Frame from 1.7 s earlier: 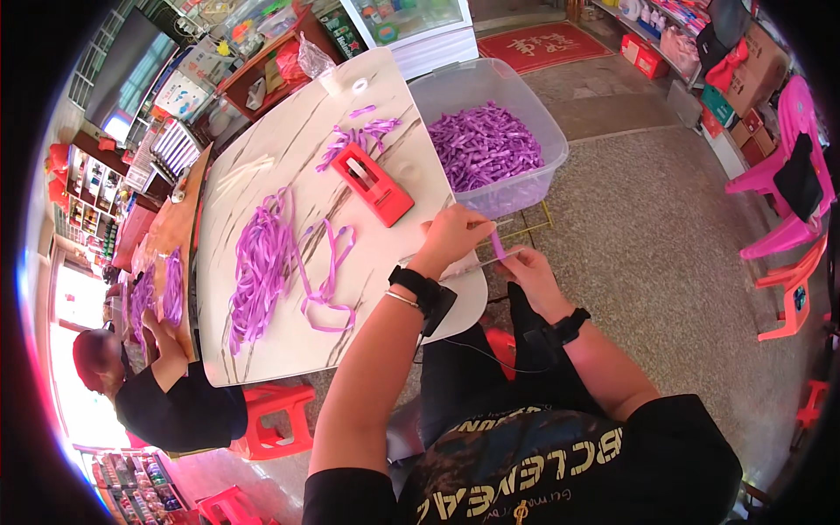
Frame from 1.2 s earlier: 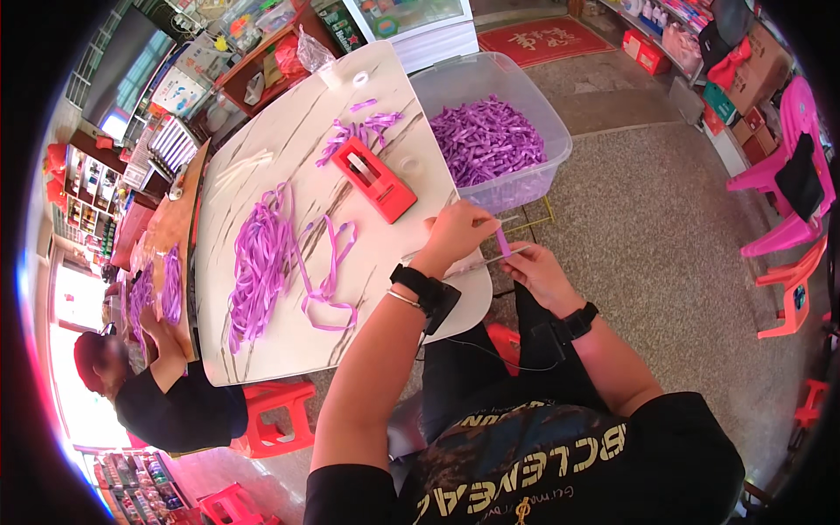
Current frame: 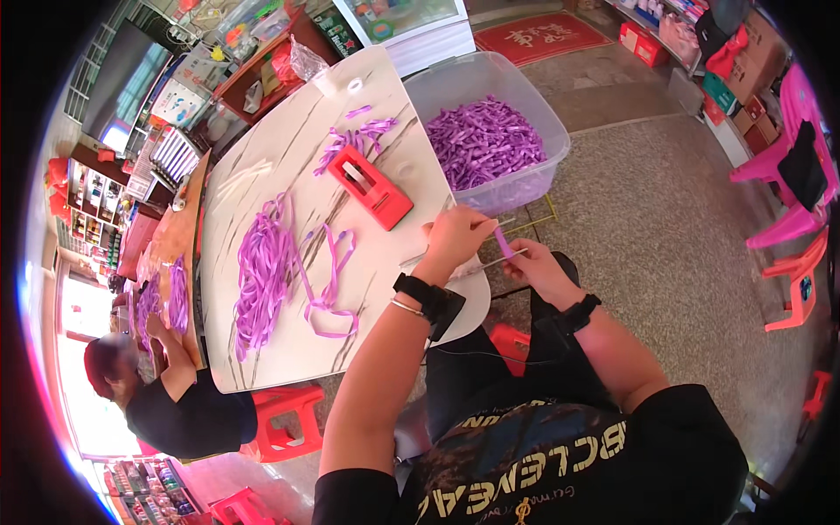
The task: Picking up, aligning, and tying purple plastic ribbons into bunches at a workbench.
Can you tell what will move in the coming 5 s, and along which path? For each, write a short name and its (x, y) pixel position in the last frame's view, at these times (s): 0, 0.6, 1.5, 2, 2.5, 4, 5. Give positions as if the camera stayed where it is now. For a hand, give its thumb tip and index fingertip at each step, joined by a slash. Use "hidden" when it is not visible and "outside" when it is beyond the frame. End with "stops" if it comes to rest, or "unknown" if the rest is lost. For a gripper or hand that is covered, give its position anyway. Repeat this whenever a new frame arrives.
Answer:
left hand: (495, 228)/(483, 229) (497, 228)/(485, 228) (496, 279)/(502, 276) (495, 227)/(484, 223) (489, 219)/(489, 216) (487, 254)/(493, 254) (463, 259)/(510, 262)
right hand: (507, 254)/(504, 256) (510, 259)/(508, 265) (511, 261)/(512, 265) (521, 252)/(514, 254) (499, 240)/(501, 243) (511, 264)/(511, 267) (520, 211)/(519, 226)

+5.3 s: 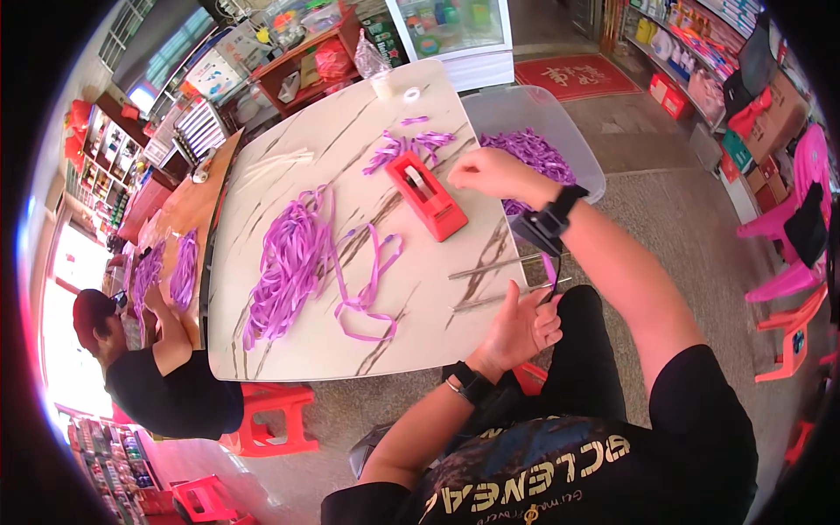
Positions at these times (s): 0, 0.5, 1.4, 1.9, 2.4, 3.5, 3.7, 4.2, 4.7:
right hand: (449, 180)/(456, 183) (428, 191)/(432, 197) (496, 235)/(498, 235) (545, 267)/(525, 249) (545, 266)/(525, 242) (531, 267)/(514, 268) (529, 271)/(519, 275) (541, 267)/(541, 272) (554, 253)/(550, 268)

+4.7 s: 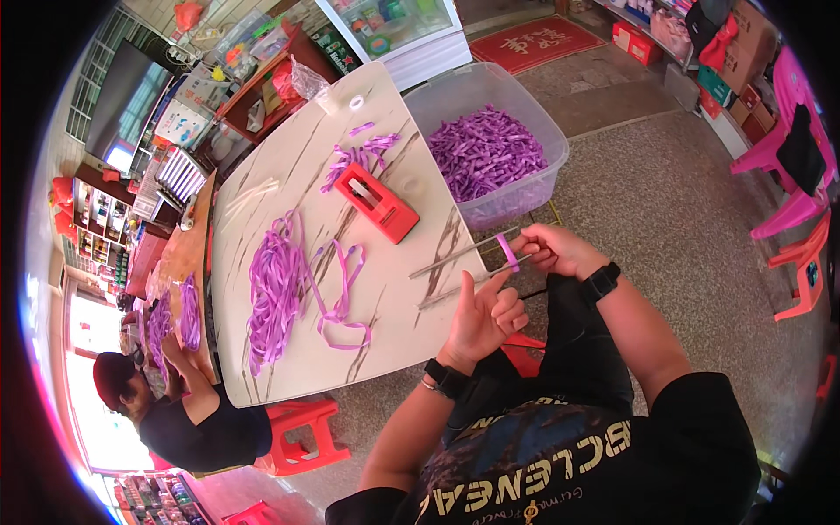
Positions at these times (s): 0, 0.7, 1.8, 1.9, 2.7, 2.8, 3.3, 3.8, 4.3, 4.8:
purple ribbon wound into a small bundle: (508, 253) (508, 252) (507, 253) (504, 254) (503, 244) (508, 253) (507, 255) (510, 254) (586, 254) (517, 307)
left hand: (466, 271)/(518, 267) (464, 272)/(518, 266) (466, 270)/(527, 272) (465, 270)/(526, 273) (465, 270)/(519, 269) (465, 270)/(518, 269) (460, 272)/(518, 269) (457, 270)/(524, 271) (485, 275)/(534, 270) (505, 314)/(507, 297)
right hand: (520, 230)/(518, 247) (515, 244)/(513, 252) (497, 252)/(491, 262) (491, 252)/(485, 266) (492, 253)/(515, 253) (500, 247)/(511, 253) (510, 241)/(495, 252) (503, 237)/(504, 252) (586, 234)/(576, 260) (533, 303)/(524, 297)

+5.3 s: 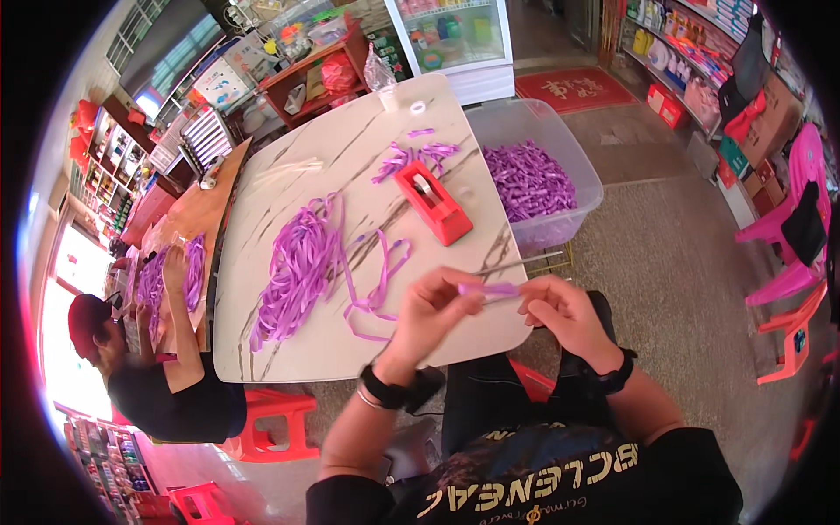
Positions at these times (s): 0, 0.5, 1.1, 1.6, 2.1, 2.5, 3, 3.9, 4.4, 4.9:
purple ribbon loop: (383, 274) (383, 274) (386, 271) (406, 263) (503, 307) (534, 293) (640, 305) (619, 327) (605, 307) (584, 306)
left hand: (476, 293)/(476, 281) (391, 150)/(389, 152) (366, 235)/(356, 232) (379, 212)/(380, 206) (495, 267)/(485, 244) (432, 322)/(423, 311) (406, 290)/(397, 272) (606, 332)/(604, 340) (596, 302)/(594, 306) (550, 289)/(552, 302)
right hand: (527, 312)/(519, 300) (490, 328)/(487, 319) (488, 325)/(484, 318) (504, 303)/(496, 296) (535, 265)/(522, 266) (605, 248)/(591, 262) (665, 290)/(653, 316) (628, 321)/(617, 345) (591, 336)/(579, 326) (595, 355)/(592, 349)

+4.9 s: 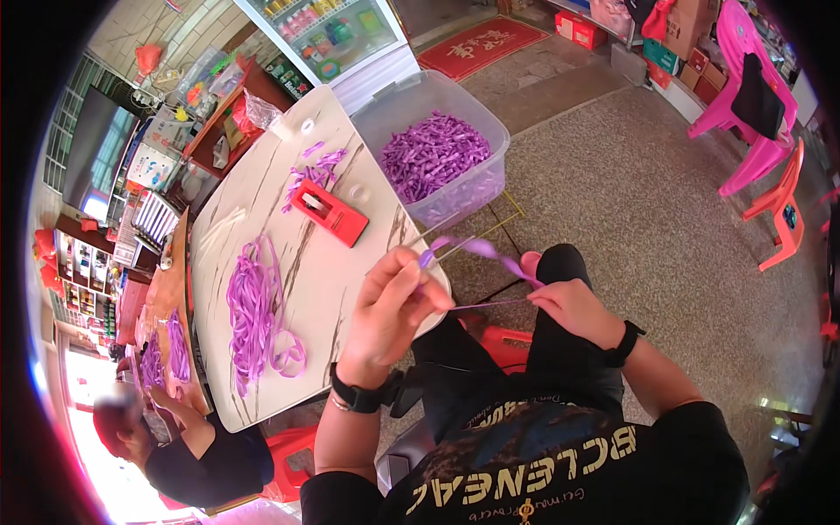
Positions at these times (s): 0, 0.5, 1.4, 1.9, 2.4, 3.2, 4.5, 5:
purple ribbon loop: (486, 262) (485, 299) (501, 342) (495, 326) (476, 311) (478, 305) (477, 326) (474, 297)
left hand: (410, 264)/(417, 276) (398, 330)/(402, 338) (437, 329)/(437, 341) (445, 327)/(444, 327) (444, 322)/(449, 331) (451, 329)/(450, 328) (460, 322)/(460, 323) (460, 302)/(461, 308)
right hand: (538, 304)/(535, 299) (563, 272)/(559, 239) (474, 342)/(464, 292) (473, 313)/(470, 308) (479, 349)/(458, 283) (473, 318)/(479, 316) (485, 309)/(495, 334) (487, 296)/(489, 306)

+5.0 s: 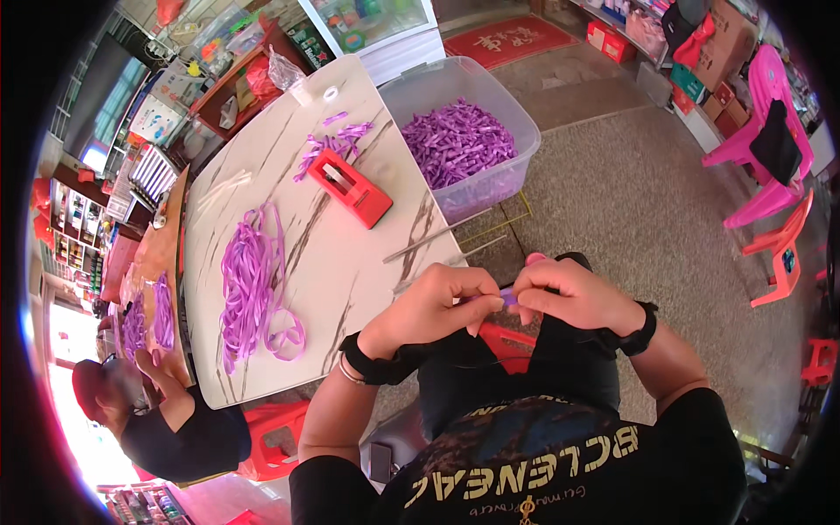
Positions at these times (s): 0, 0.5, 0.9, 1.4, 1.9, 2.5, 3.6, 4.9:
purple ribbon loop: (508, 301) (500, 296) (509, 286) (490, 218) (485, 247) (483, 236) (509, 305) (520, 294)
left hand: (493, 304)/(492, 310) (491, 291)/(488, 300) (489, 260)/(492, 253) (464, 205)/(466, 205) (469, 212)/(465, 210) stops
right hand: (522, 302)/(521, 312) (522, 283)/(520, 279) (535, 258)/(538, 279) (501, 224)/(492, 229) (489, 237)/(482, 239) (484, 237)/(480, 238) (545, 399)/(541, 396) (570, 394)/(556, 374)

